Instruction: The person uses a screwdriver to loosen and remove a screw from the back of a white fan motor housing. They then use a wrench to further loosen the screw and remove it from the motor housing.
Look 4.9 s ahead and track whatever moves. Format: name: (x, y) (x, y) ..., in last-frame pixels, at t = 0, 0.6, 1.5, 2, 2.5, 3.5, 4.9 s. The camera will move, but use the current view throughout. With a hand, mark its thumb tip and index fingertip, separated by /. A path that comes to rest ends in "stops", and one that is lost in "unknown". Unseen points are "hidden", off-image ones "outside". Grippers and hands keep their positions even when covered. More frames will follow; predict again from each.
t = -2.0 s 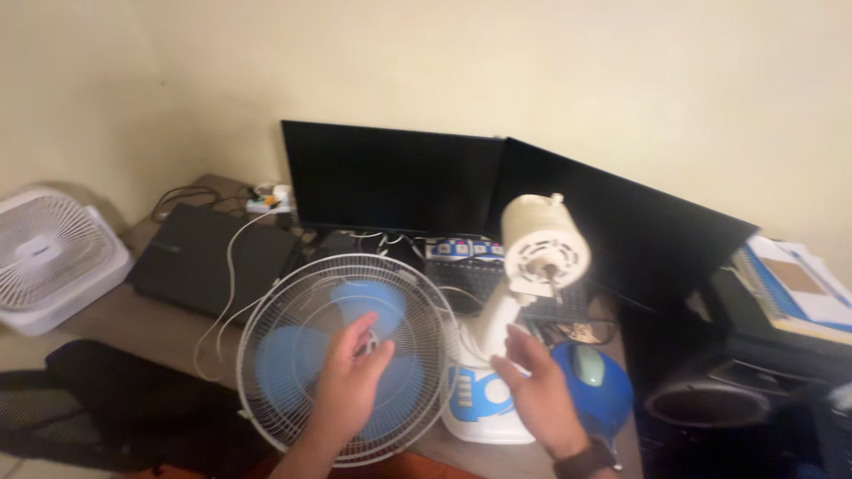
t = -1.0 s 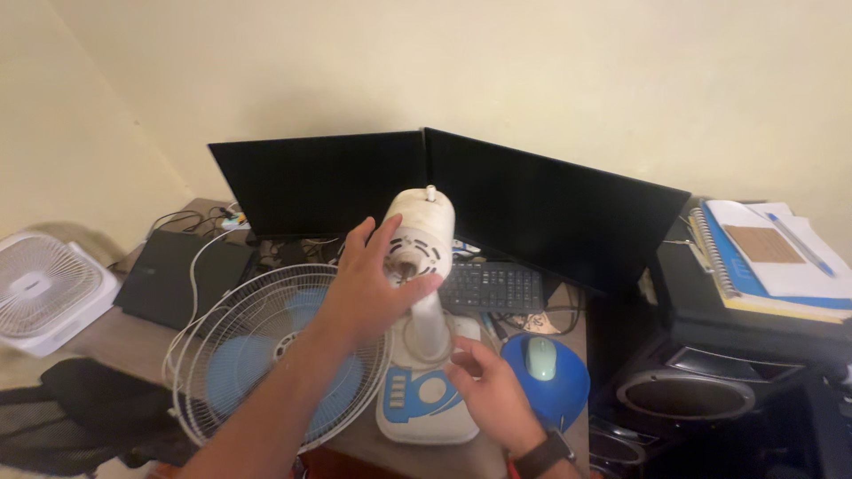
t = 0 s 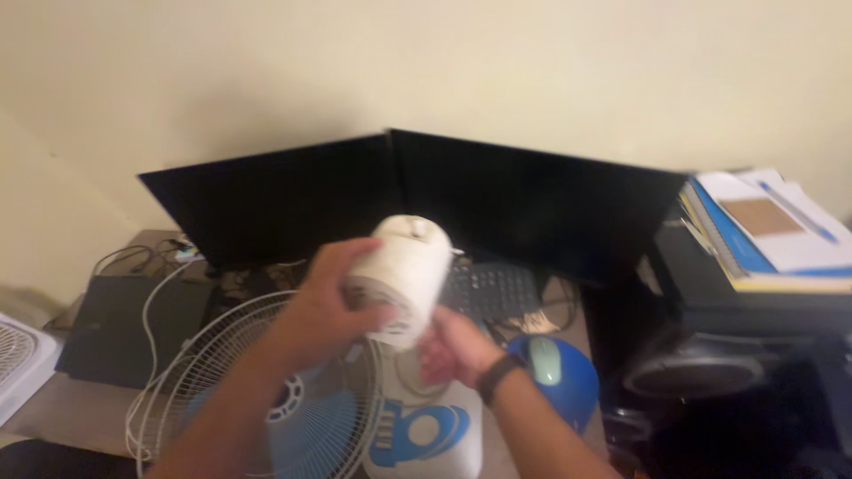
red and black screwdriver: hidden hidden hidden outside (541, 473) (467, 443) (410, 449)
left hand: (396, 317)/(377, 242) (400, 322)/(382, 247) (401, 319)/(381, 248) (401, 322)/(378, 252) (357, 278)/(369, 250) (321, 323)/(333, 289) (375, 352)/(357, 307)
right hand: (437, 310)/(423, 342) (428, 315)/(431, 335) (430, 317)/(424, 332) (444, 340)/(443, 309) (550, 461)/(553, 432) (484, 452)/(483, 439) (438, 464)/(460, 422)

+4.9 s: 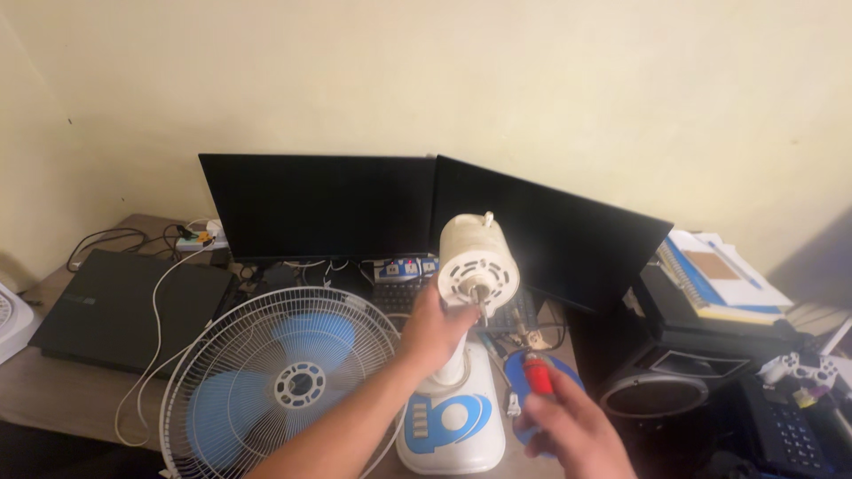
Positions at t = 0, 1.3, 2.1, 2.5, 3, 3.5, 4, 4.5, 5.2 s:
white fan body with motor housing and base: (466, 306) (474, 292) (475, 298) (474, 296) (478, 291) (476, 291) (473, 295) (473, 294) (472, 276)
red and black screwdriver: (537, 373) (501, 318) (550, 266) (556, 302) (513, 321) (503, 310) (499, 305) (510, 308) (514, 315)
left hand: (471, 316)/(445, 282) (478, 239)/(482, 210) (502, 225)/(490, 224) (499, 207)/(500, 207) (489, 243)/(493, 234) (487, 241)/(493, 233) (485, 243)/(491, 234) (486, 243)/(492, 234) (483, 318)/(486, 294)
right hand: (536, 397)/(532, 379) (495, 353)/(494, 334) (538, 306)/(541, 289) (561, 335)/(564, 308) (510, 351)/(515, 320) (493, 334)/(506, 308) (498, 326)/(499, 312) (489, 363)/(498, 337) (499, 350)/(532, 323)

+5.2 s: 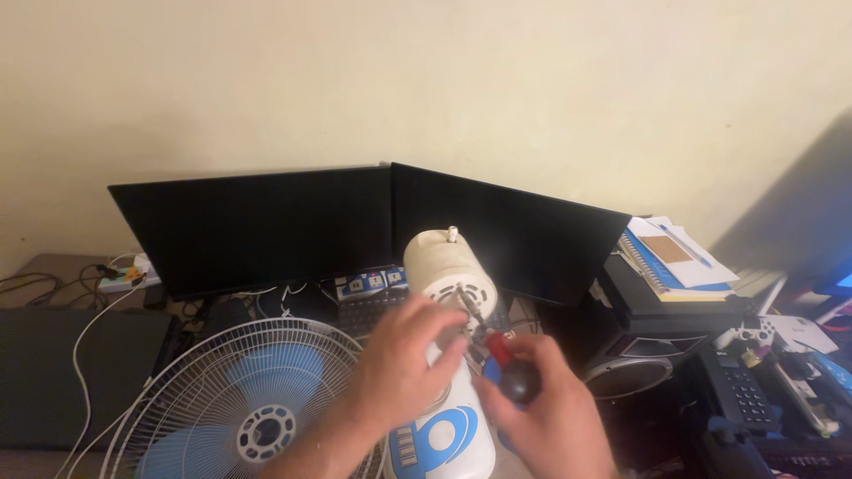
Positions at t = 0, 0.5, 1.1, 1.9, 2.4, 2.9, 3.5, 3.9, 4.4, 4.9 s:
red and black screwdriver: (497, 346) (516, 365) (510, 360) (513, 363) (494, 342) (488, 343) (478, 334) (475, 328) (497, 329) (488, 320)
left hand: (462, 348)/(462, 321) (476, 353)/(482, 347) (494, 347)/(504, 348) (439, 298)/(430, 275) (451, 269)/(461, 252) (455, 270)/(463, 253) (455, 270)/(463, 252) (453, 268)/(461, 251) (453, 266)/(461, 249) (451, 266)/(457, 244)
right hand: (483, 379)/(511, 343) (566, 345)/(519, 362) (534, 377)/(525, 375) (524, 389)/(526, 364) (499, 364)/(510, 348) (518, 352)/(499, 351) (504, 332)/(492, 345) (482, 372)/(474, 339) (514, 325)/(494, 330) (509, 377)/(483, 316)

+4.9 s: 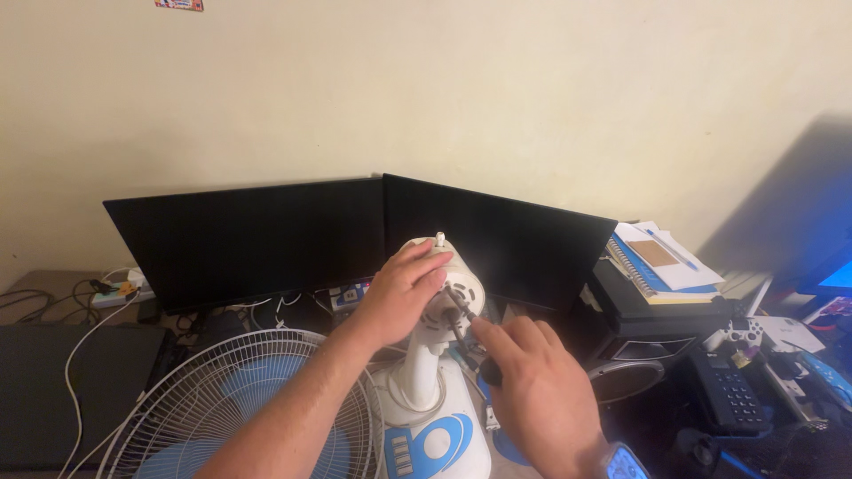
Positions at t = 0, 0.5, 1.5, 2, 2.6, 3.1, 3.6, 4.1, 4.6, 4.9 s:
white fan body with motor housing and base: (434, 325) (434, 291) stops
left hand: (443, 275)/(448, 254) (454, 332)/(469, 306) (470, 350)/(484, 302) (475, 337)/(476, 310) (481, 346)/(479, 324) (479, 338)/(481, 318) (470, 353)/(482, 312) (480, 339)/(473, 314) (464, 338)/(473, 308) (471, 326)/(475, 308)
right hand: (501, 384)/(474, 324) (489, 378)/(463, 320) (509, 373)/(478, 347) (473, 379)/(488, 328) (483, 378)/(503, 325) (499, 388)/(523, 315) (515, 372)/(487, 341) (493, 369)/(502, 317) (519, 377)/(473, 337) (492, 364)/(506, 327)

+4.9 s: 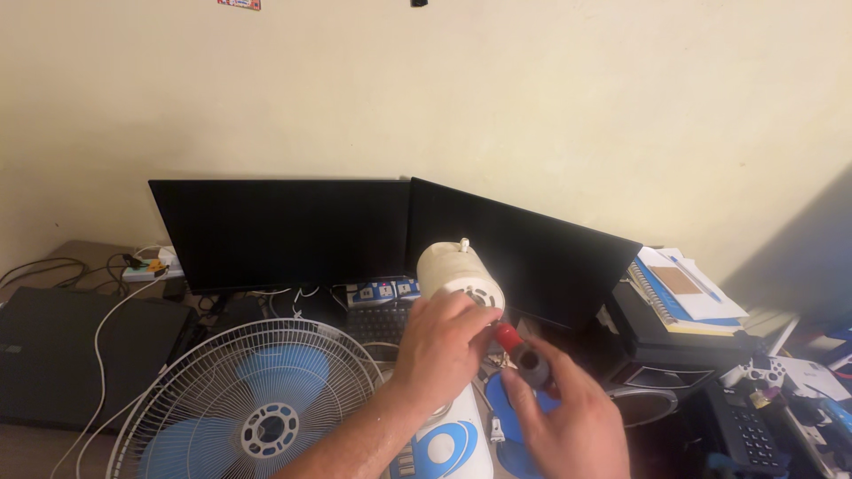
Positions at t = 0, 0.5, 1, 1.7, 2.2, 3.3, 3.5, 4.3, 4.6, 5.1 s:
white fan body with motor housing and base: (461, 290) (461, 290) (461, 290) (459, 297) (462, 296) (466, 300) (466, 300) (465, 298) (461, 324) (459, 329)
red and black screwdriver: (506, 337) (497, 340) (502, 339) (499, 337) (497, 337) (492, 343) (491, 347) (496, 356) (516, 360) (510, 348)
left hand: (493, 334)/(498, 317) (484, 336)/(492, 317) (484, 334)/(495, 313) (470, 315)/(479, 309) (468, 316)/(482, 304) (466, 330)/(488, 308) (472, 324)/(481, 313) (467, 327)/(473, 307) (458, 309)/(459, 262) (459, 307)/(463, 265)
right hand: (510, 374)/(526, 339) (533, 393)/(494, 349) (495, 367)/(513, 340) (534, 395)/(491, 342) (520, 391)/(487, 345) (518, 403)/(480, 356) (514, 404)/(478, 359) (518, 413)/(490, 371) (513, 390)/(535, 359) (504, 372)/(533, 345)

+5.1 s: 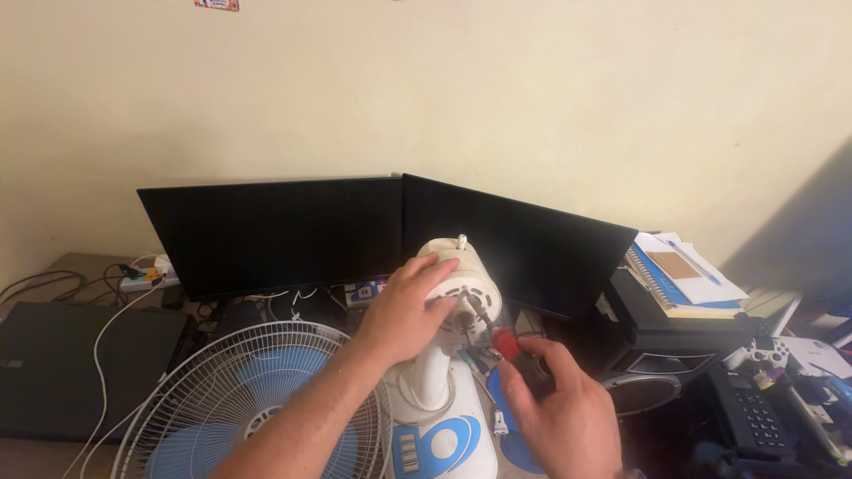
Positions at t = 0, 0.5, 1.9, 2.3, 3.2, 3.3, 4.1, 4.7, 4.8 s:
white fan body with motor housing and base: (453, 325) (451, 324) (452, 306) (454, 293) (453, 289) (451, 288) (452, 300) stops
red and black screwdriver: (505, 342) (499, 333) (496, 325) (503, 329) (496, 318) (498, 317) (493, 328) (488, 328) (499, 344)
left hand: (452, 303)/(455, 261) (453, 302)/(453, 261) (458, 312)/(457, 281) (476, 323)/(489, 310) (468, 313)/(481, 299) (469, 310)/(479, 297) (477, 319)/(480, 343) (482, 317)/(491, 341) (480, 319)/(493, 340)
right hand: (498, 366)/(527, 338) (496, 362)/(511, 332) (506, 364)/(486, 332) (503, 346)/(535, 296) (514, 366)/(507, 326) (515, 359)/(543, 307) (531, 385)/(483, 357) (523, 394)/(486, 343) (512, 396)/(525, 324)

